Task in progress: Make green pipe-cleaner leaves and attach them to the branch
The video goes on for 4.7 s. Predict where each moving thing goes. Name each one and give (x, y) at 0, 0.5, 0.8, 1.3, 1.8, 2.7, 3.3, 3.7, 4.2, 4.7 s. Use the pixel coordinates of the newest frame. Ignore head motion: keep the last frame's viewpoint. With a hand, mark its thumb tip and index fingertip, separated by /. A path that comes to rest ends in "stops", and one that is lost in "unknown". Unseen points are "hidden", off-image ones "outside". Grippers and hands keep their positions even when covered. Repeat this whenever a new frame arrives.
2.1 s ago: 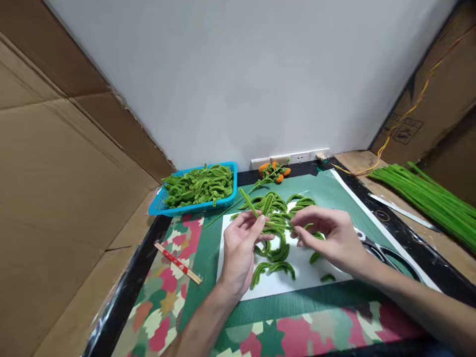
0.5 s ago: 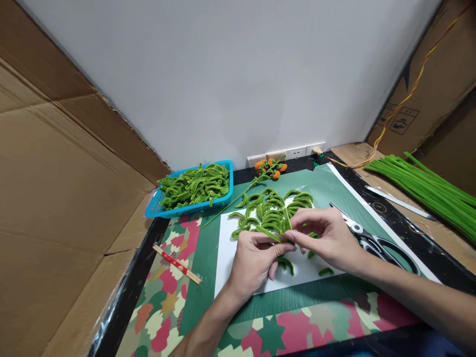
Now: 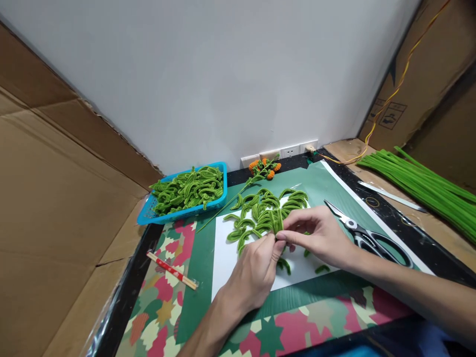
green pipe cleaner for a leaf: (277, 226) (285, 228) (288, 229) (290, 234) (272, 229) (270, 233) (274, 234) (268, 233) (272, 233) (275, 233)
left hand: (281, 240)/(283, 257) (290, 244)/(278, 264) (294, 243)/(288, 259) (298, 249)/(291, 266) (279, 227)/(278, 234) (275, 227)/(277, 236) (279, 230)/(278, 245) (273, 223)/(276, 230) (281, 229)/(281, 236) (288, 236)/(283, 242)
right hand: (277, 241)/(283, 240) (278, 229)/(291, 237) (284, 218)/(294, 229) (284, 226)/(293, 236) (280, 225)/(280, 217) (278, 230)/(272, 227) (280, 229)/(274, 231) (277, 230)/(277, 218) (278, 234)/(276, 217) (284, 232)/(279, 233)

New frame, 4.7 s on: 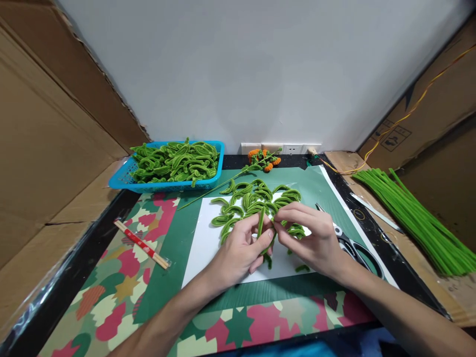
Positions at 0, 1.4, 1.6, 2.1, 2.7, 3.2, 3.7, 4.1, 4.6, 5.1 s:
green pipe cleaner for a leaf: (266, 226) (263, 217) (267, 220) (271, 228) (265, 227) (258, 227) (262, 233) (263, 234) (256, 231) (254, 226)
left hand: (280, 231)/(272, 236) (273, 221)/(266, 226) (276, 226)/(266, 232) (274, 234)/(270, 243) (279, 231)/(271, 243) (274, 223)/(270, 227) (276, 232)/(276, 235) (279, 231)/(280, 233) (275, 226)/(271, 228) (271, 220)/(266, 225)
right hand: (277, 226)/(271, 227) (277, 223)/(273, 222) (279, 227)/(274, 230) (282, 235)/(274, 241) (281, 222)/(275, 219) (277, 226)/(275, 230) (282, 223)/(290, 247) (279, 219)/(289, 246) (277, 219)/(285, 244) (277, 227)/(276, 231)

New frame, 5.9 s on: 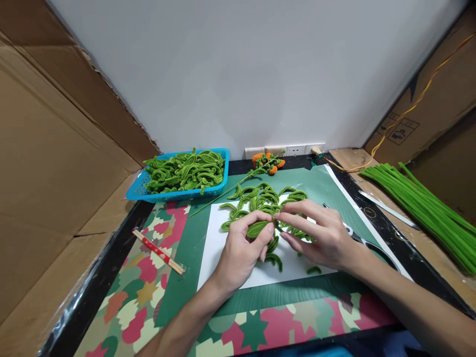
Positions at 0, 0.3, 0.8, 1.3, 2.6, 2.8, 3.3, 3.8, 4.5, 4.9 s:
green pipe cleaner for a leaf: (260, 229) (261, 232) (263, 236) (267, 240) (271, 243) (276, 236) (263, 239) (271, 235) (270, 236) (279, 233)
left hand: (276, 222)/(274, 225) (281, 228)/(276, 235) (283, 232)/(278, 238) (288, 241)/(282, 243) (280, 241)/(285, 248) (276, 246)/(289, 245) (283, 234)/(278, 241) (275, 236)/(281, 238) (274, 234)/(281, 235) (276, 238)/(286, 240)
right hand: (284, 231)/(278, 219) (288, 230)/(281, 223) (289, 239)/(283, 233) (293, 243)/(285, 246) (282, 231)/(303, 247) (280, 227)/(299, 243) (288, 237)/(284, 237) (281, 225)/(285, 236) (284, 224)/(294, 243) (283, 224)/(302, 242)

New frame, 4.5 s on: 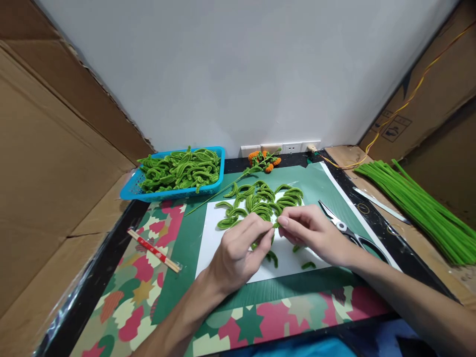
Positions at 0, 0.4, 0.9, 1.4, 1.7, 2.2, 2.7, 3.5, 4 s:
green pipe cleaner for a leaf: (265, 233) (273, 230) (262, 235) (262, 236) (260, 236) (269, 231) (263, 231) (274, 218) (277, 224)
left hand: (269, 231)/(275, 233) (271, 235)/(280, 237) (276, 229)/(275, 233) (273, 229)/(275, 232) (280, 230)/(274, 236) (267, 237)/(281, 235) (278, 227)/(273, 233) (273, 222)/(274, 237) (283, 232)/(280, 255)
right hand: (278, 221)/(288, 239) (277, 221)/(296, 238) (285, 227)/(292, 241) (283, 221)/(294, 238) (287, 228)/(289, 238) (273, 218)/(292, 231) (278, 220)/(283, 235) (290, 205)/(293, 222) (285, 219)/(272, 211)

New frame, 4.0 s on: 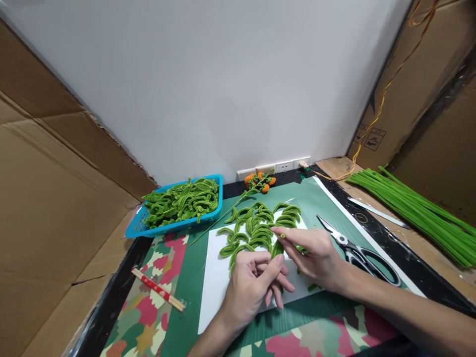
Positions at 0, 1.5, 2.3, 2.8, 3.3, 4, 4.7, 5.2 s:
green pipe cleaner for a leaf: (278, 247) (276, 254) (276, 255) (277, 255) (320, 284) (315, 280) (315, 286) (313, 276)
left hand: (285, 255)/(286, 279) (291, 263)/(288, 298) (281, 260)/(282, 303) (280, 264)/(284, 300) (316, 292)/(314, 300) (302, 286)/(307, 280) (310, 293)/(310, 281) (307, 288)/(307, 282)
right hand: (284, 241)/(270, 235) (287, 253)/(270, 240) (288, 252)/(276, 247) (295, 253)/(279, 252) (343, 289)/(327, 285) (328, 280)/(318, 278) (327, 287)/(315, 281) (324, 274)/(312, 267)

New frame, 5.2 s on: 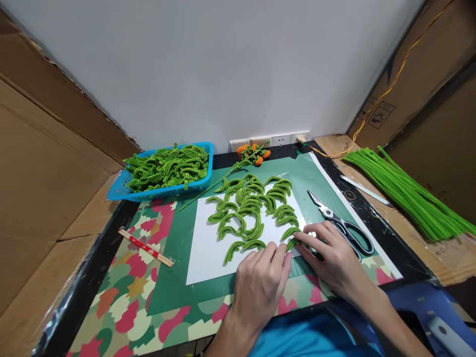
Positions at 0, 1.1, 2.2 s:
curved green pipe-cleaner leaf: (232, 249) (231, 248) (228, 240)
left hand: (285, 253)/(287, 248) (227, 256)/(227, 251) (251, 263)/(258, 251)

